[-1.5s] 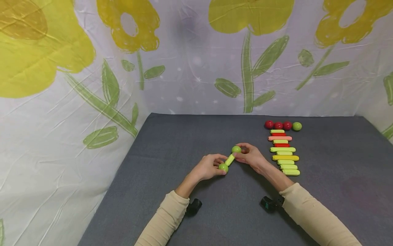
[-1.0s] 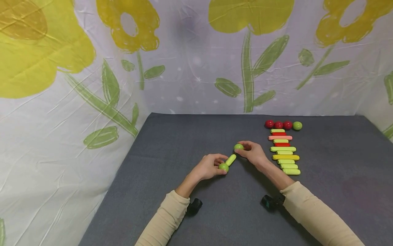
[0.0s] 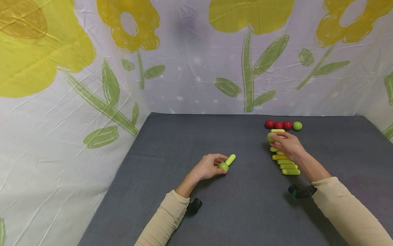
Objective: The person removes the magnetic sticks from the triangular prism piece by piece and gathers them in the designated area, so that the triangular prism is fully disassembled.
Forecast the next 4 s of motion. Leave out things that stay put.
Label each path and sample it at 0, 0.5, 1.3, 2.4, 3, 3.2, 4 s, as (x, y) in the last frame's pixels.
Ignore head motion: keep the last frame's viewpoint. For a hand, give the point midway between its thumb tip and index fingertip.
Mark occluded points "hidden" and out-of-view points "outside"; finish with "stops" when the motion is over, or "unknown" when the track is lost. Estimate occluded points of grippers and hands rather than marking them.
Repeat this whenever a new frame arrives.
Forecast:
green magnetic ball: (271, 137) (295, 132) (306, 130) (305, 127) stops
right hand: (265, 132) (289, 129) (302, 128) (303, 125) stops

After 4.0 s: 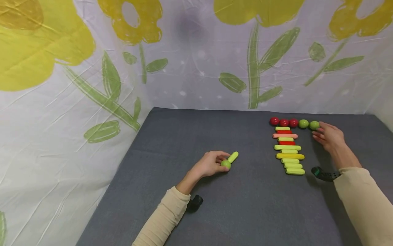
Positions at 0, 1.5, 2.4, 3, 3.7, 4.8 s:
short lime magnetic stick: (233, 157) (234, 159) (234, 157) (239, 156) (260, 153) (290, 167)

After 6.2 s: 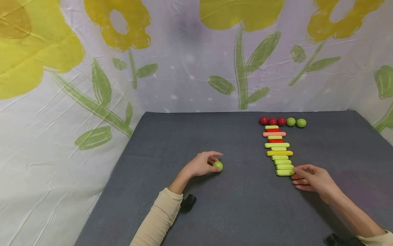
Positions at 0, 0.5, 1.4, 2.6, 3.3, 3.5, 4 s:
green magnetic ball: (218, 166) (216, 159) (236, 124) (252, 123) (255, 121) stops
left hand: (216, 162) (214, 155) (232, 120) (247, 120) (248, 118) (244, 114) (223, 107)
right hand: (285, 168) (277, 173) (280, 174) (279, 175) (279, 175) (280, 175) (294, 156)

